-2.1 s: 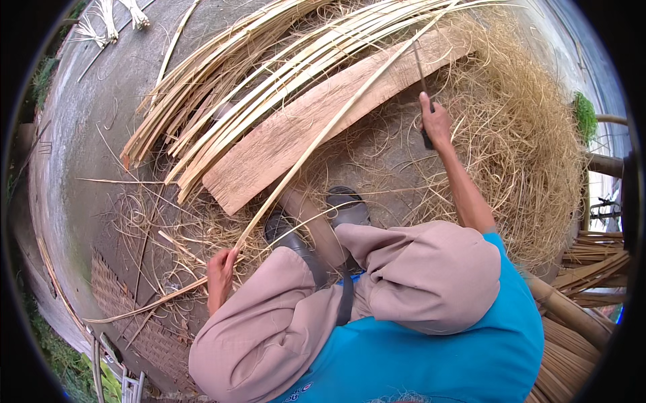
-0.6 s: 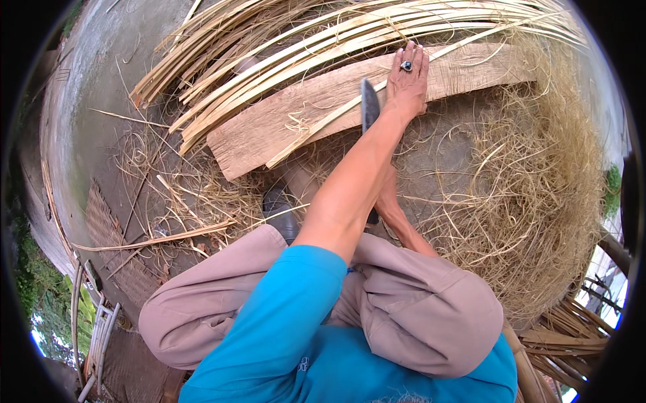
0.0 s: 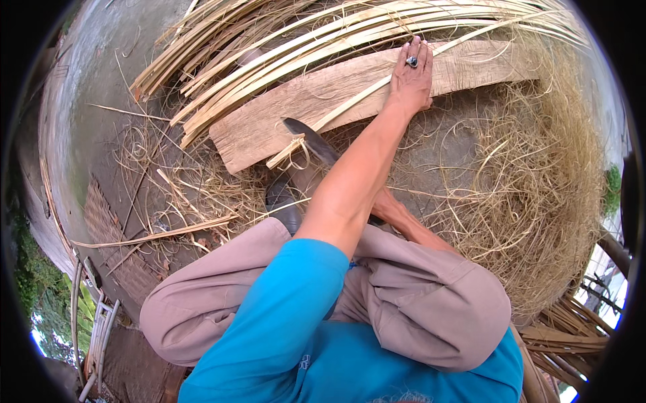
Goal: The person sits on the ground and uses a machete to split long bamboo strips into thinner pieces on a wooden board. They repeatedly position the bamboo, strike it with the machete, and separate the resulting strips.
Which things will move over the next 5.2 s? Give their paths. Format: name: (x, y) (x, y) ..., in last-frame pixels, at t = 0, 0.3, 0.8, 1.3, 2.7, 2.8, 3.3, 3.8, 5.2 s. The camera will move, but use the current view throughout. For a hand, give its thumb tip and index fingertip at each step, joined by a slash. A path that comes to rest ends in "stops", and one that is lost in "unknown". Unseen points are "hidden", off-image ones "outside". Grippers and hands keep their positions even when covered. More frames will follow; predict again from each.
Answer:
machete with black handle: (323, 150) (323, 148) (297, 180) (315, 151) (363, 87) (327, 121) (317, 137) (353, 107) (291, 186)
long bamboo strip with dark back: (382, 84) (382, 84) (382, 85) (384, 82) (374, 78) (370, 81) (371, 82) (371, 76) (368, 84)
right hand: (339, 178)/(343, 159) (330, 184)/(335, 168) (319, 199)/(323, 179) (347, 190)/(345, 191) (357, 149)/(359, 145) (338, 171)/(340, 168) (331, 184)/(333, 170) (355, 158)/(357, 152) (311, 201)/(319, 178)

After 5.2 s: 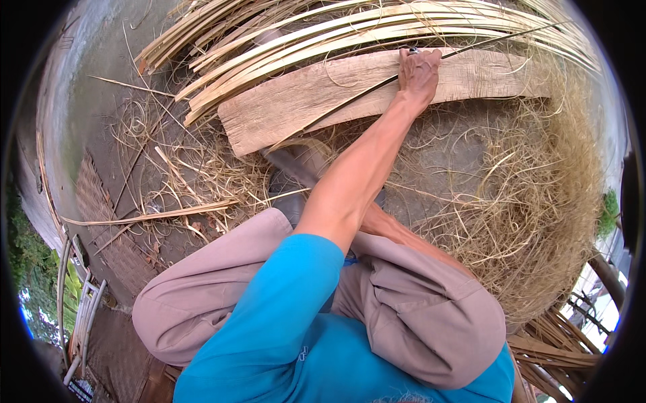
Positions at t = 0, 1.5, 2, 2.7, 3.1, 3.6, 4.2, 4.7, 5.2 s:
machete with black handle: (301, 173) (296, 192) (440, 155) (423, 113) (406, 114) (394, 108) (465, 99) (424, 97) (408, 113)
long bamboo strip with dark back: (390, 80) (379, 85) (398, 71) (419, 82) (416, 86) (388, 82) (395, 92) (397, 96) (378, 106)
left hand: (436, 57)/(430, 67) (428, 54)/(426, 48) (350, 36)/(337, 29) (309, 144)/(303, 162) (287, 153)/(278, 171) (250, 173)/(246, 181) (240, 191)/(236, 197) (270, 187)/(267, 180) (279, 174)/(273, 180)
right hand: (320, 190)/(331, 168) (335, 199)/(336, 176) (437, 161)/(435, 155) (414, 131)/(428, 139) (407, 132)/(419, 150) (397, 127)/(410, 148) (462, 111)/(469, 134) (424, 115)/(431, 135) (423, 127)/(437, 146)

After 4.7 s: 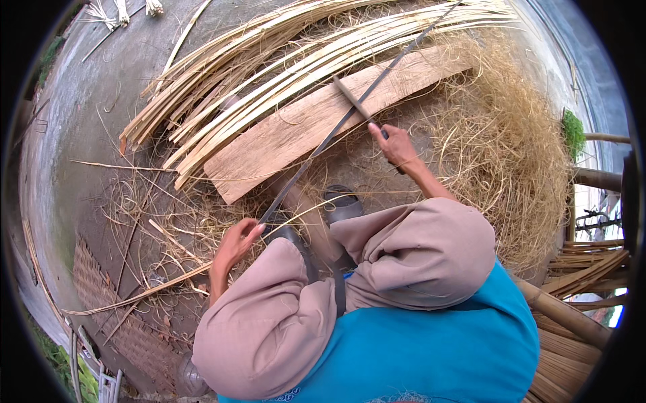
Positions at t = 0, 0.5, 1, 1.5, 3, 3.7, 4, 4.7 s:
machete with black handle: (364, 114) (356, 131) (331, 148) (337, 152) (411, 86) (358, 122) (379, 100) (318, 185)
long bamboo strip with dark back: (343, 121) (331, 135) (321, 138) (328, 130) (300, 146) (301, 152) (304, 151) (311, 150)
left hand: (262, 228)/(258, 226) (267, 214)/(264, 223) (284, 188)/(281, 177) (275, 200)/(275, 191) (223, 249)/(220, 237) (251, 216)/(249, 224) (225, 263)/(225, 265) (254, 215)/(251, 204)
right hand: (370, 128)/(383, 143) (372, 137)/(390, 148) (340, 165)/(357, 174) (357, 154)/(376, 164) (414, 91)/(420, 113) (374, 125)/(391, 141) (385, 110)/(397, 129) (334, 186)/(351, 183)

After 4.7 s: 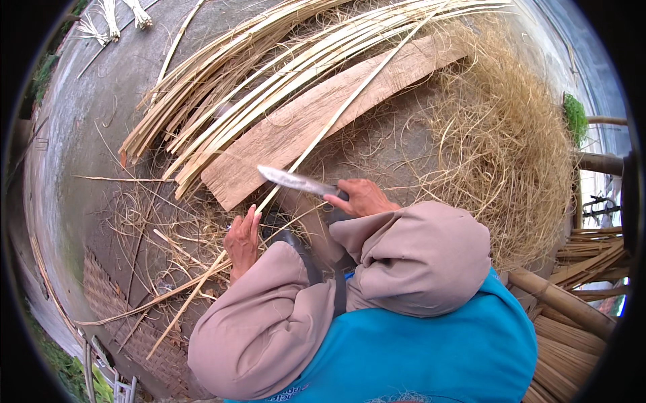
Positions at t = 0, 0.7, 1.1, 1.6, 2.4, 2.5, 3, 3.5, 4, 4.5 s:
machete with black handle: (315, 187) (388, 81) (369, 108) (398, 86) (351, 114) (368, 113) (307, 186) (349, 139) (392, 88) (432, 85)
left hand: (253, 221)/(250, 210) (218, 274)/(216, 269) (239, 251)/(238, 253) (204, 297)/(202, 297) (261, 209)/(253, 230) (232, 246)/(227, 266) (249, 221)/(248, 234) (228, 255)/(230, 265) (204, 280)/(206, 295) (219, 268)/(217, 260)
right hand: (332, 187)/(349, 183) (407, 95)/(416, 115) (373, 128)/(389, 139) (400, 96)/(413, 114) (361, 124)/(377, 140) (375, 126)/(391, 141) (330, 182)/(348, 181) (364, 142)/(384, 150) (388, 101)/(403, 119) (430, 85)/(432, 108)

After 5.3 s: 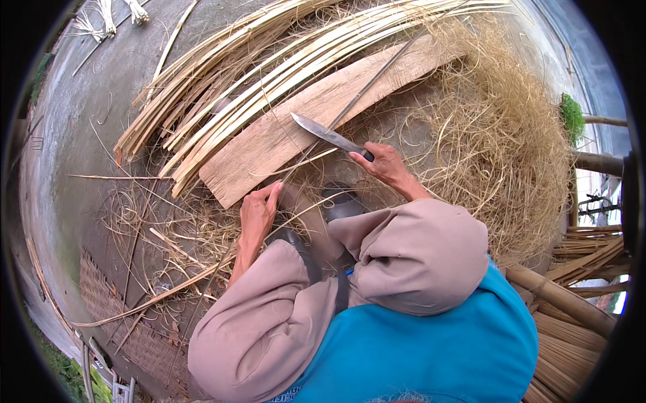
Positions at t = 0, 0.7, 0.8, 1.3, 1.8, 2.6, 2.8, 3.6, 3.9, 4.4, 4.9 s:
machete with black handle: (340, 142) (420, 93) (363, 111) (442, 75) (403, 89) (396, 90) (389, 96) (393, 103) (351, 132) (370, 110) (368, 110)
long bamboo strip with dark back: (308, 151) (326, 140) (310, 149) (311, 144) (303, 145) (303, 145) (300, 147) (300, 157) (301, 149) (306, 147) (315, 147)
left hand: (281, 189)/(278, 186) (247, 224)/(247, 225) (240, 234)/(240, 238) (209, 273)/(209, 268) (227, 244)/(228, 247) (247, 218)/(244, 227) (236, 232)/(235, 240) (200, 279)/(191, 270) (275, 187)/(272, 202) (263, 208)/(259, 222) (273, 208)/(267, 191)
right hand: (351, 161)/(370, 163) (396, 105)/(405, 127) (379, 121)/(395, 136) (435, 76)/(444, 98) (404, 95)/(416, 114) (391, 104)/(402, 123) (387, 108)/(399, 125) (399, 114)/(408, 135) (359, 146)/(370, 163) (382, 118)/(397, 133) (369, 123)/(380, 142)

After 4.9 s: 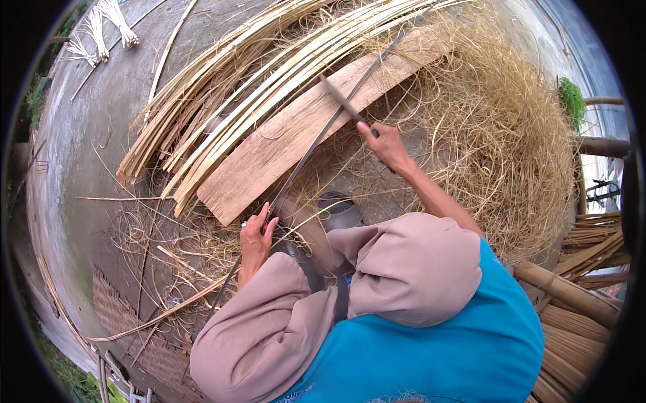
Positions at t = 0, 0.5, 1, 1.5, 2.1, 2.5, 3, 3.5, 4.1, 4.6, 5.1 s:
machete with black handle: (354, 115) (381, 90) (430, 68) (388, 103) (363, 105) (308, 209) (391, 90) (406, 79) (344, 116) (336, 147) (365, 101)
long bamboo strip with dark back: (305, 158) (308, 154) (271, 145) (278, 153) (285, 160) (294, 159) (291, 163) (299, 160) (291, 163) (303, 161) (283, 168)
left hand: (270, 221)/(263, 206) (272, 213)/(270, 206) (230, 209)/(228, 199) (178, 175)/(187, 190) (228, 267)/(232, 271) (255, 214)/(251, 233) (222, 263)/(220, 279) (218, 280)/(219, 293) (258, 222)/(256, 234) (235, 277)/(235, 283) (251, 236)/(245, 226)
right hand: (356, 129)/(370, 146) (379, 106)/(393, 123) (428, 68)/(433, 90) (391, 110)/(384, 127) (368, 118)/(384, 128) (326, 201)/(345, 195) (384, 108)/(400, 120) (394, 95)/(407, 112) (347, 141)/(365, 144) (345, 145)/(364, 148) (369, 105)/(376, 125)

